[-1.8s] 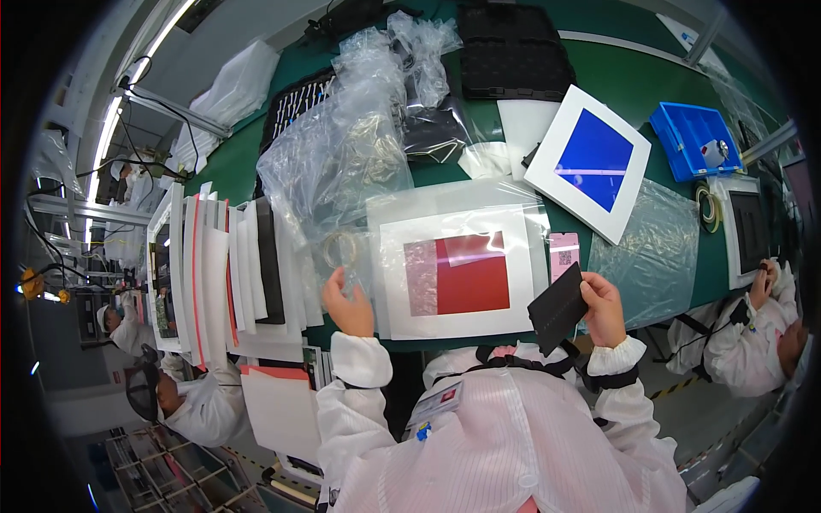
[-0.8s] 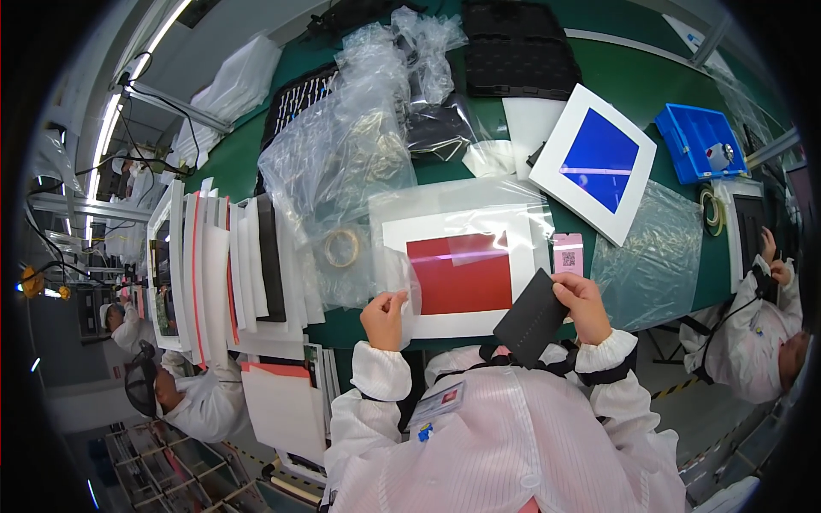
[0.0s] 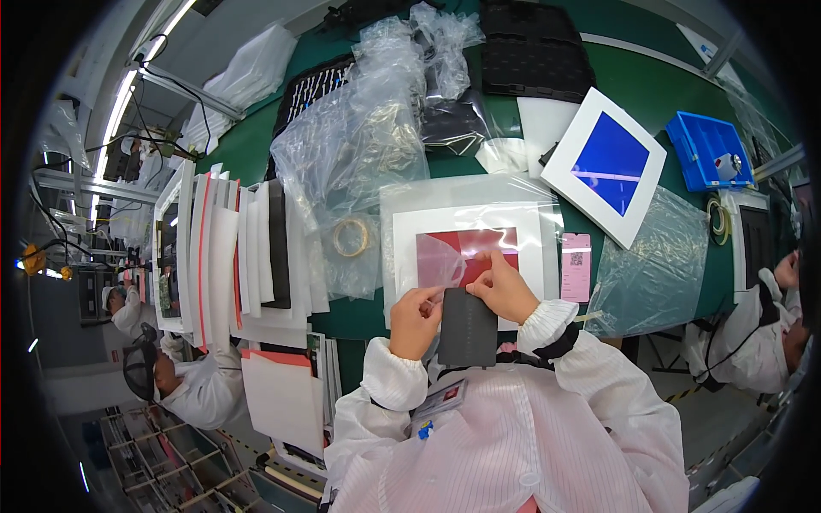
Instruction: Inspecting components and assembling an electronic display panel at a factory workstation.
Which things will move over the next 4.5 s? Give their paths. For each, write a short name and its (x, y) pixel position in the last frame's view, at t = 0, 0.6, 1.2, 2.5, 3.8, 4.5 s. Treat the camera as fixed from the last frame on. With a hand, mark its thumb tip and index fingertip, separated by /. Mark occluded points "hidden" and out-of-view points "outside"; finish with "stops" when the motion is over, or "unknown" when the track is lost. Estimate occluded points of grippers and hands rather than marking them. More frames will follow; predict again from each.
black rectangular plastic cover: (468, 327) (446, 286) (461, 290) (489, 278) (489, 310) (486, 278)
small clear plastic bag: (439, 263) (432, 281) (448, 292) (473, 273) (483, 288) (481, 254)
left hand: (438, 304)/(438, 288) (460, 311)/(465, 303) (448, 333)/(453, 326) (476, 293)/(485, 268) (473, 283)/(469, 268) (452, 243)/(449, 225)
right hand: (472, 288)/(479, 262) (465, 269)/(469, 249) (464, 259)/(462, 268) (537, 254)/(531, 246) (502, 281)/(504, 233) (483, 234)/(473, 219)

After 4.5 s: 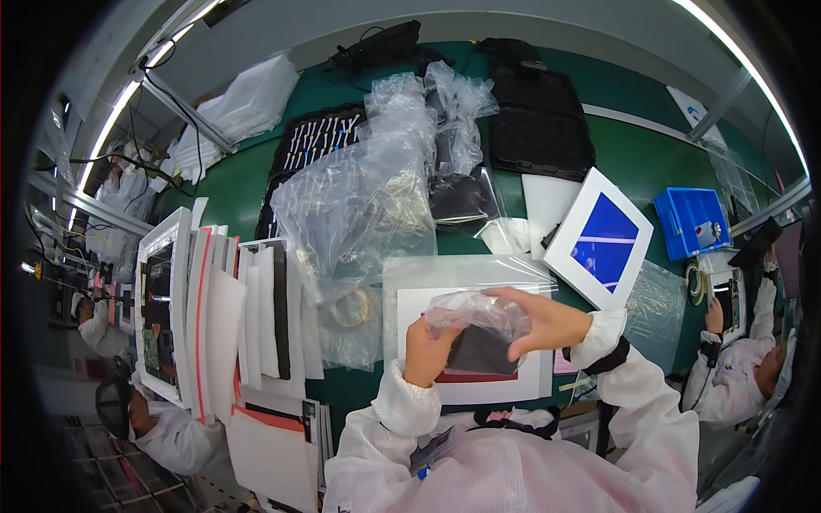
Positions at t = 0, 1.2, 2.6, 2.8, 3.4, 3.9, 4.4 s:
black rectangular plastic cover: (481, 349) (427, 196) stops
small clear plastic bag: (477, 326) (428, 190) stops
large translucent plastic bag: (351, 214) (302, 184) (322, 220) (348, 209) (338, 183) (378, 210) (378, 210)
clear protective film: (466, 196) hidden (581, 224) (635, 292) (616, 296) (543, 299) (581, 299)
left hand: (466, 328)/(462, 310) (274, 262)/(256, 259) (381, 204)/(368, 187) (407, 208)/(392, 189) (386, 176)/(382, 168) (529, 275)/(532, 254) (558, 301)/(556, 304)
right hand: (502, 326)/(490, 309) (383, 177)/(399, 147) (597, 259)/(583, 234) (644, 321)/(637, 301) (628, 306)/(619, 292) (592, 326)/(564, 307) (641, 301)/(637, 290)

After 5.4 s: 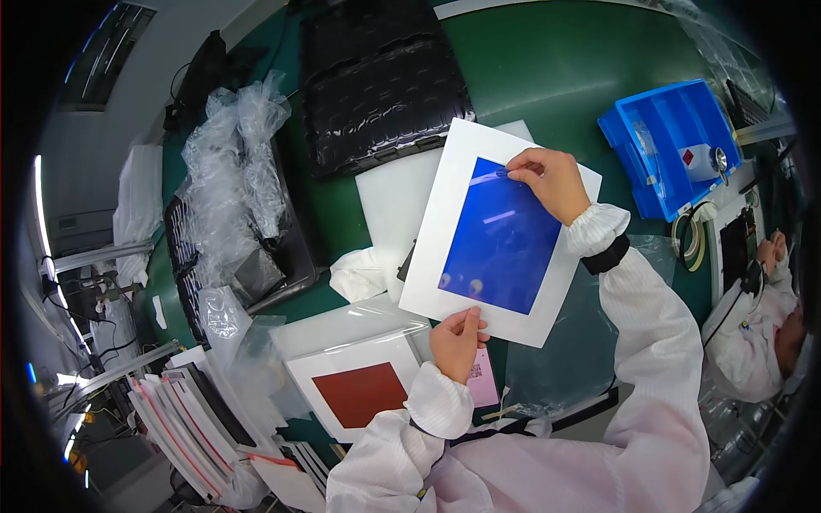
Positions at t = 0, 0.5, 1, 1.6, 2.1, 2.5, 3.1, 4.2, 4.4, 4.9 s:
white display panel with blue screen: (500, 236) (500, 236) (500, 236) (502, 229) (656, 402) (648, 367) (673, 402) (607, 339) stops
clear protective film: (496, 239) (496, 235) (503, 235) (504, 233) (654, 435) (662, 425) (670, 415) (608, 340) stops
left hand: (477, 310)/(481, 313) (476, 308)/(479, 314) (458, 311)/(447, 291) (412, 246)/(407, 250) (434, 351)/(427, 319) (402, 406)/(405, 384) (433, 411)/(436, 393) (387, 430)/(389, 417) (397, 429)/(401, 415) (397, 428)/(402, 416)
right hand: (516, 172)/(514, 169) (505, 165)/(503, 160) (520, 194)/(519, 152) (556, 273)/(560, 259) (651, 456)/(675, 429) (602, 397)/(621, 388) (682, 430)/(694, 416) (633, 319)/(653, 298) (578, 316)/(600, 285) (599, 325)/(628, 298)

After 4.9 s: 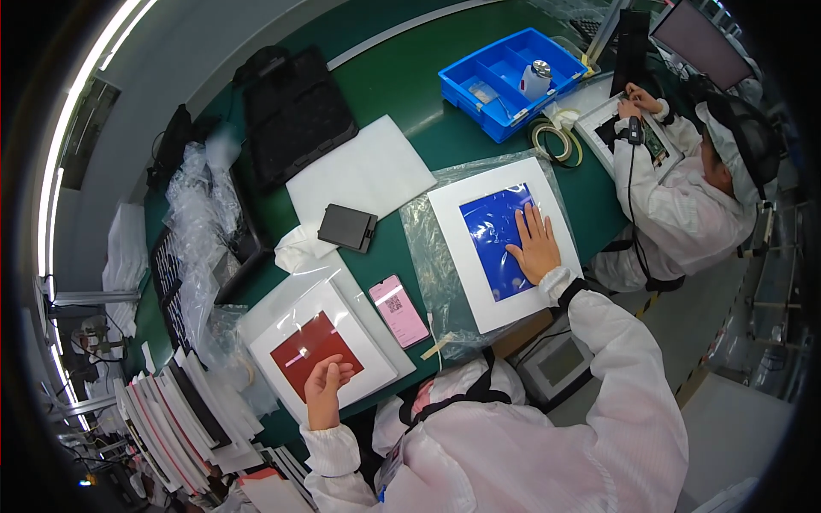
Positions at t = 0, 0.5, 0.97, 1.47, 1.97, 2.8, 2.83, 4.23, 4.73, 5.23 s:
black rectangular plastic cover: (348, 227) (348, 227) (348, 227) (348, 227) (348, 227) (352, 218) (352, 217) (318, 373) (325, 369) (326, 374)
small clear plastic bag: hidden hidden (242, 374) (242, 374) (242, 374) (249, 388) (248, 389) (235, 413) (274, 391) (271, 393)
clear plastic sheet: (298, 299) (298, 299) (298, 299) (310, 297) stops
left hand: (332, 363)/(340, 358) (325, 369)/(334, 365) (289, 394)/(295, 387) (297, 388)/(288, 380) (275, 387)/(267, 381) (267, 400)/(266, 404) (265, 402)/(265, 406) (267, 426)/(263, 438) (317, 398)/(297, 391) (314, 411)/(303, 405)
right hand: (508, 248)/(520, 213) (518, 282)/(527, 244) (540, 269)/(559, 242) (376, 280)/(392, 264) (379, 273)/(382, 274) (383, 233)/(382, 190) (382, 232)/(383, 189) (356, 386)/(343, 346) (363, 389)/(351, 350) (360, 395)/(354, 356)

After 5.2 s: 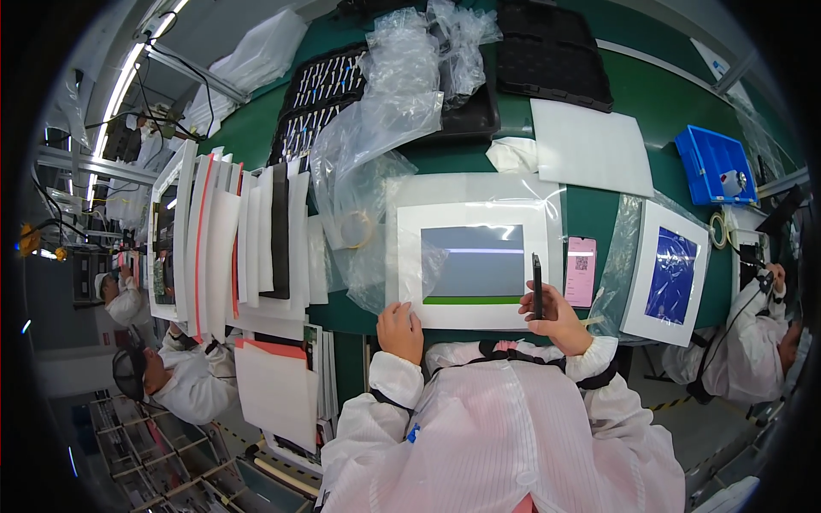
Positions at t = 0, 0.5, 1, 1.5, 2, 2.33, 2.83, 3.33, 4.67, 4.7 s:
black rectangular plastic cover: (536, 286) (501, 303) (512, 293) (513, 293) (496, 306) (503, 295) (504, 301) (503, 302) (440, 285) (437, 284)
small clear plastic bag: (395, 272) (388, 277) (403, 277) (412, 285) (403, 285) (383, 284) (401, 281) (399, 290) (429, 297) (428, 295)
left hand: (412, 317)/(407, 304) (385, 310)/(384, 314) (385, 303)/(367, 293) (441, 326)/(435, 307) (414, 315)/(414, 317) (348, 305)/(348, 300) (414, 330)/(415, 310) (409, 338)/(405, 322) (460, 322)/(458, 317) (460, 320)/(459, 315)
right hand: (528, 326)/(528, 286) (500, 344)/(500, 300) (509, 329)/(505, 292) (509, 331)/(509, 292) (496, 343)/(499, 298) (501, 332)/(501, 291) (501, 335)/(505, 294) (502, 337)/(503, 296) (456, 302)/(461, 290) (453, 302)/(457, 291)

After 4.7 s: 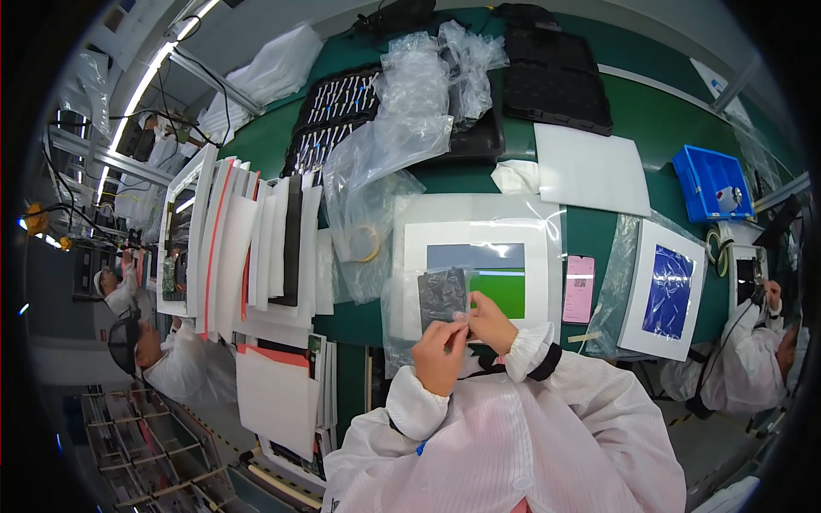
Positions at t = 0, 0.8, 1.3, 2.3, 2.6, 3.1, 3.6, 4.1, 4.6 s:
large translucent plastic bag: (378, 156) (378, 156) (378, 156) (357, 154) (347, 159) (348, 159) (394, 180) (547, 337) (690, 321)
black rectangular plastic cover: (441, 296) (423, 301) (436, 267) (445, 143) (434, 151) (429, 139) hidden hidden hidden
small clear plastic bag: (432, 305) (453, 296) (440, 272) (436, 133) (428, 148) (424, 137) hidden hidden hidden
left hand: (463, 331)/(462, 327) (423, 293)/(413, 276) (440, 272)/(422, 244) (322, 185)/(330, 175) (321, 189)/(328, 179) (325, 186)/(333, 178) (424, 272)/(422, 260) (496, 290)/(492, 222) (649, 248)/(644, 241)
right hand: (455, 315)/(460, 304) (453, 314)/(448, 294) (481, 270)/(465, 263) (439, 128)/(433, 123) (444, 154)/(467, 126) (437, 154)/(466, 126) (434, 183)/(429, 183) (577, 377)/(579, 376) (692, 408)/(684, 362)

